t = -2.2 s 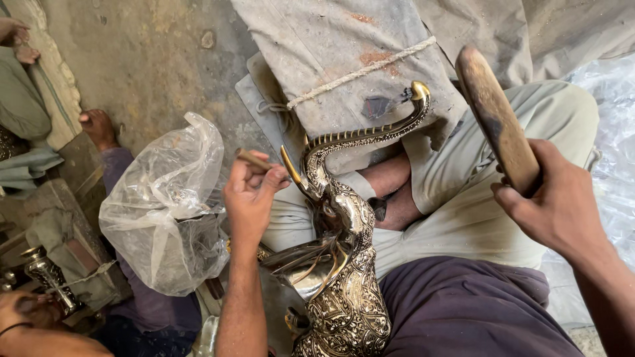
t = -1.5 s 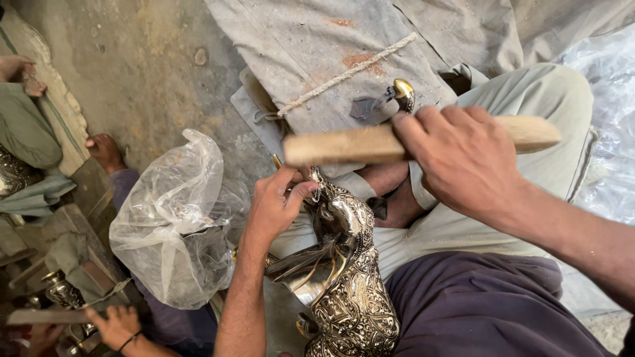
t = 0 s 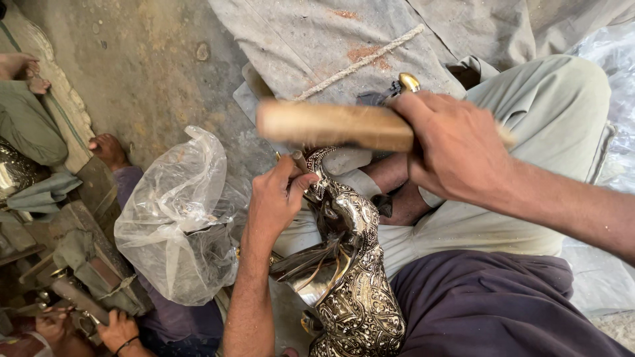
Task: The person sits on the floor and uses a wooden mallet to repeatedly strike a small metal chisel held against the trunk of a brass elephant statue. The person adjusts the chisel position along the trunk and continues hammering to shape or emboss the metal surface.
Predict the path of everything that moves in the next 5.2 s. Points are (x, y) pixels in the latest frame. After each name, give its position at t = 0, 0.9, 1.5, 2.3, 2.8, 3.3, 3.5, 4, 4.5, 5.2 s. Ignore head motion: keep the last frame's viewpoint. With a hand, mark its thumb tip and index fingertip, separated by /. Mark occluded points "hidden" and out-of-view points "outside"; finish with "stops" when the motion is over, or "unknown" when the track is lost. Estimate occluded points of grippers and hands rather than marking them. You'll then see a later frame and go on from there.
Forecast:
wooden mallet stick: (382, 129) (397, 133) (470, 81) (611, 30) outside outside outside (627, 7) (618, 63) (606, 26)
small metal chisel: (301, 167) (298, 169) (267, 119) (402, 71) (409, 63) (414, 67) (417, 70) (417, 76) (423, 86) (420, 85)
left hand: (312, 173)/(298, 171) (307, 169)/(296, 162) (287, 128)/(276, 116) (427, 86)/(405, 58) (429, 82)/(413, 50) (433, 86)/(417, 55) (433, 87)/(417, 59) (433, 97)/(420, 66) (429, 103)/(428, 63) (424, 104)/(423, 65)
right hand: (413, 146)/(398, 109) (416, 143)/(402, 105) (468, 143)/(495, 105) (619, 68)/outside outside outside outside (626, 56)/outside (630, 69)/outside (608, 83)/outside

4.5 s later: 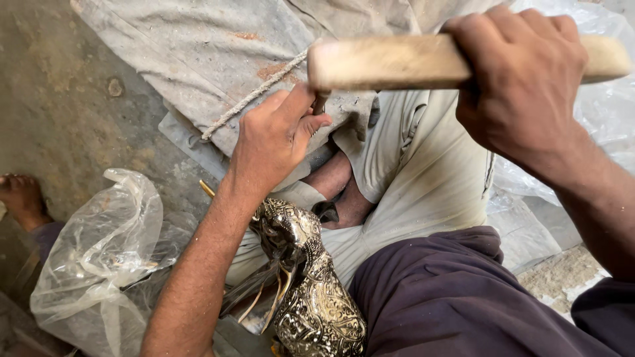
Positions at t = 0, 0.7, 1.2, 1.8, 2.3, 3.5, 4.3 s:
wooden mallet stick: (461, 61) (442, 34) (469, 51) (452, 41) (455, 33) outside (418, 13)
left hand: (331, 116)/(318, 82) (326, 118)/(314, 85) (336, 122)/(319, 90) (337, 122)/(325, 91) (335, 119)/(324, 85) (330, 125)/(320, 89) (316, 121)/(322, 87)
right hand: (473, 65)/(463, 33) (459, 78)/(462, 23) (485, 52)/(462, 24) (473, 56)/(445, 8) (479, 44)/(449, 5) (446, 81)/(459, 30) (450, 56)/(435, 14)

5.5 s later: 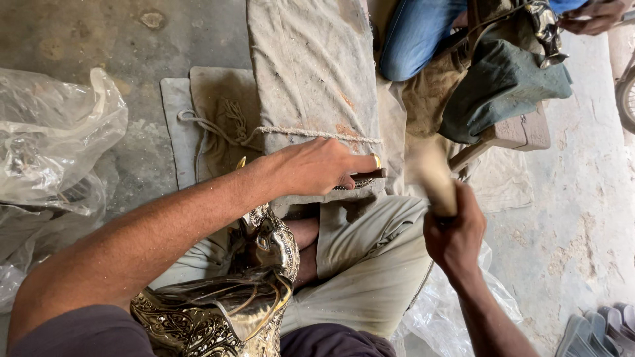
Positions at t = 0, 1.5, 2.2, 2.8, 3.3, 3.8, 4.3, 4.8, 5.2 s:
wooden mallet stick: (438, 183) (414, 184) (411, 177) (432, 170) (427, 166) (425, 174) (426, 164) (425, 156) (394, 171)
small metal chisel: (367, 176) (359, 159) (353, 163) (347, 165) (345, 161) (339, 164) (331, 160) (327, 160) (327, 156)
left hand: (344, 177)/(370, 168) (343, 179)/(355, 166) (337, 180)/(343, 162) (333, 177)/(339, 164) (328, 174)/(335, 161) (322, 170)/(335, 160) (319, 172)/(329, 156) (320, 170)/(325, 156) (316, 171)/(320, 153)
right hand: (434, 206)/(445, 183) (422, 209)/(426, 180) (422, 197)/(426, 168) (409, 197)/(428, 175) (410, 198)/(426, 175) (403, 207)/(421, 175) (389, 200)/(422, 162) (393, 190)/(422, 156) (403, 190)/(404, 155)

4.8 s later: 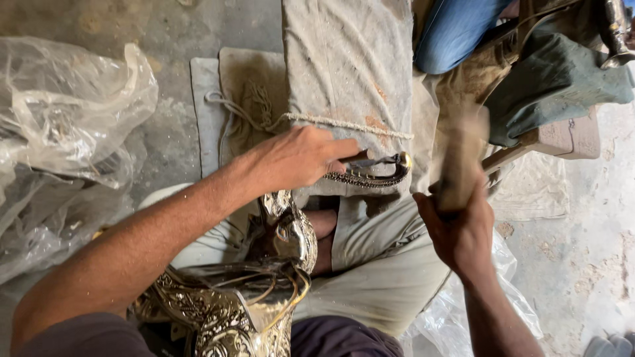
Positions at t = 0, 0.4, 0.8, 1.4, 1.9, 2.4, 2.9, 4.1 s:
wooden mallet stick: (460, 164) (424, 175) (432, 157) (436, 186) (459, 257) (450, 262) (436, 260) (400, 173)
small metal chisel: (354, 156) (354, 152) (350, 147) (329, 135) (183, 109) (194, 115) (279, 125) (306, 140)
left hand: (345, 166)/(352, 151) (341, 167)/(347, 147) (339, 166)/(339, 148) (327, 146)/(325, 135) (187, 106)/(188, 106) (210, 118)/(200, 112) (293, 152)/(289, 128) (304, 160)/(303, 134)
right hand: (420, 195)/(457, 163) (430, 196)/(437, 160) (429, 178)/(443, 149) (444, 203)/(448, 175) (435, 254)/(437, 253) (430, 257)/(431, 257) (416, 255)/(429, 248) (409, 203)/(427, 159)

